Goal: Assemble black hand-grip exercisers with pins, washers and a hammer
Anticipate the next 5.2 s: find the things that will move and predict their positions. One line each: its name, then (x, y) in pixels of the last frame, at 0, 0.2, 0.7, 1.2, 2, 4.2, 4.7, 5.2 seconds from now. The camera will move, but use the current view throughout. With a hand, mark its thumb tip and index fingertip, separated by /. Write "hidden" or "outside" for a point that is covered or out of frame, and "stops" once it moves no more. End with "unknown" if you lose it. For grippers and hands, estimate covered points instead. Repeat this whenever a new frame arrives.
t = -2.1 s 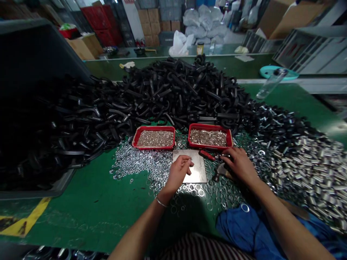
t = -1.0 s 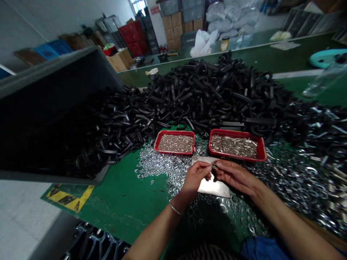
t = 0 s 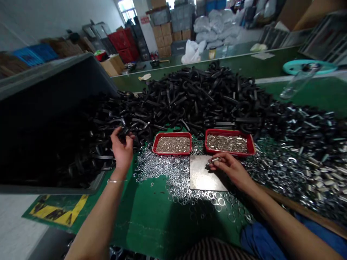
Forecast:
short curved black grip handle: (123, 137) (188, 165) (211, 188) (193, 175) (208, 172) (206, 165) (208, 164) (204, 179)
metal spring with adjuster: (213, 163) (210, 166) (213, 170) (190, 157) (200, 162) hidden hidden hidden
left hand: (131, 138)/(123, 129) (189, 168)/(189, 161) (219, 180)/(220, 179) (196, 158)/(196, 161) (207, 161)/(208, 164) unknown
right hand: (215, 162)/(214, 158) (214, 165)/(213, 161) (214, 170)/(211, 169) (221, 213)/(222, 217) (214, 174)/(214, 169) (221, 176)/(218, 165) (225, 165)/(216, 166) (222, 171)/(218, 187)

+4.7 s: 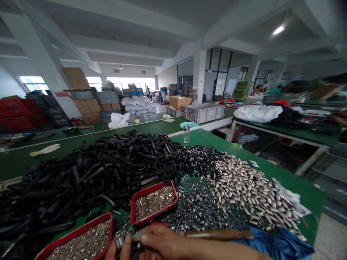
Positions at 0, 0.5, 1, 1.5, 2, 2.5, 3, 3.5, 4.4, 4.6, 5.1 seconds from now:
wooden-handled claw hammer: (211, 235) (211, 235) (211, 235) (211, 235) (211, 235) (211, 235) (192, 237) (191, 237) (188, 238) (185, 238) (185, 238)
short curved black grip handle: (134, 249) outside outside outside outside outside outside stops
metal spring with adjuster: hidden hidden (124, 257) (121, 256) outside (136, 252) (148, 243) stops
right hand: (141, 243)/(140, 248) (138, 257)/outside (136, 258)/outside outside outside outside (200, 236)/(192, 233) unknown

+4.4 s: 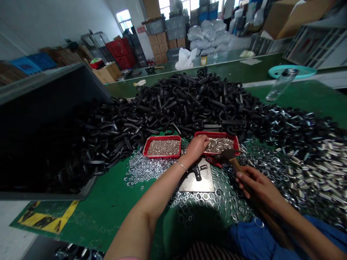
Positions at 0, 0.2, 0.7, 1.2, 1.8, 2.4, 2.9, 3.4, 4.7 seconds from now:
wooden-handled claw hammer: (249, 188) (246, 186) (248, 186) (250, 185) (238, 178) (234, 181) (222, 182) (232, 181) (232, 181)
short curved black grip handle: (196, 172) (196, 172) (196, 172) (196, 172) (196, 172) (196, 173) (197, 176) (202, 173) (205, 188)
left hand: (207, 142)/(209, 143) (206, 144)/(209, 146) (209, 145)/(209, 146) (189, 159)/(189, 158) (196, 163)/(193, 166) (197, 162)/(194, 165) (202, 182)/(193, 156) (210, 184)/(194, 161) (186, 165)/(191, 169)
right hand: (237, 172)/(236, 175) (233, 170)/(233, 173) (237, 167)/(233, 167) (240, 166)/(233, 162) (229, 174)/(223, 170) (227, 175)/(222, 171) (219, 177)/(213, 169) (207, 168)/(200, 169) (202, 167)/(206, 173)

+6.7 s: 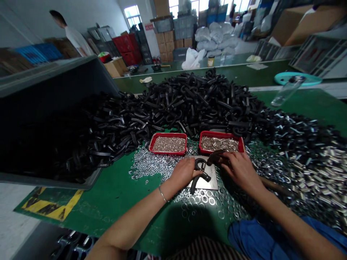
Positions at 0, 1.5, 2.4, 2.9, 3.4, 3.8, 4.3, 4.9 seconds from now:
wooden-handled claw hammer: (250, 173) (277, 191) stops
short curved black grip handle: (198, 178) (196, 175) (198, 175) (202, 176) (198, 181) (204, 186) stops
hooked black grip handle: (195, 165) (193, 167) (197, 163) (199, 162) (201, 167) stops
metal spring with adjuster: (203, 166) (204, 165) (204, 166) (204, 166) (209, 170) hidden hidden hidden
left hand: (205, 173)/(197, 163) (219, 139)/(215, 138) (198, 163)/(196, 166) (207, 170)/(201, 158) (211, 174)/(207, 164) (213, 175)/(209, 166) (212, 174)/(208, 165) (205, 171)/(202, 169)
right hand: (221, 165)/(219, 156) (222, 139)/(222, 140) (218, 160)/(219, 162) (215, 160)/(215, 162) (217, 166)/(217, 168) (214, 164)/(215, 165) (211, 163)/(212, 165) (240, 177)/(240, 174)

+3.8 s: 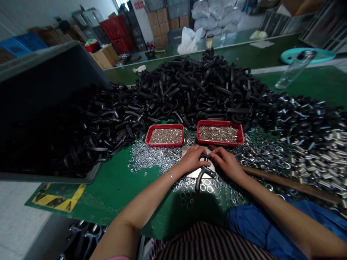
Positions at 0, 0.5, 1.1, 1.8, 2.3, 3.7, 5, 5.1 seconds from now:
wooden-handled claw hammer: (277, 179) (277, 179) (274, 180) (256, 200) (247, 204) (286, 193) (262, 186) (262, 186)
short curved black grip handle: (202, 176) (201, 176) (201, 177) (192, 166) stops
hooked black grip handle: (202, 158) (202, 159) (200, 159) (202, 157) (203, 158) (203, 166) stops
red-handled awl tool: (215, 150) (215, 150) (215, 150) (215, 150) (215, 150) (215, 150) (204, 145) (203, 148)
left hand: (210, 165)/(207, 156) (210, 165)/(206, 155) (203, 162)/(200, 160) (207, 164)/(206, 162) (207, 164)/(206, 162) (192, 161)/(189, 148) (196, 169)/(194, 157) (196, 169)/(194, 157)
right hand: (212, 154)/(212, 155) (209, 154)/(209, 155) (238, 167)/(239, 163) (231, 167)/(230, 171) (227, 171)/(224, 174) (255, 172)/(259, 172) (201, 146)/(202, 148) (197, 150)/(199, 150)

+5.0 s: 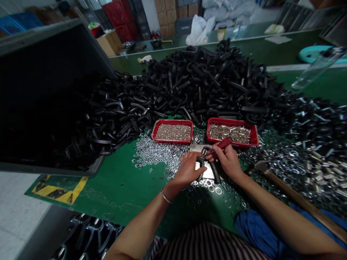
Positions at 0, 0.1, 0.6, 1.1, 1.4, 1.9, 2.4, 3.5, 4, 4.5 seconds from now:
red-handled awl tool: (220, 145) (218, 147) (258, 131) (242, 175) stops
left hand: (206, 169)/(204, 156) (205, 169)/(204, 156) (206, 168)/(203, 156) (184, 137)/(186, 135) (165, 131)/(165, 132) (165, 125)/(166, 125) (204, 157)/(203, 158) (204, 159)/(202, 158) (204, 162)/(205, 159) (172, 133)/(172, 132)
right hand: (215, 145)/(214, 147) (209, 149)/(211, 149) (250, 135)/(241, 127) (222, 146)/(220, 144) (183, 131)/(184, 132) (180, 130)/(181, 131) (181, 130)/(180, 132) (216, 154)/(219, 156) (207, 132)/(207, 133) (182, 131)/(183, 132)

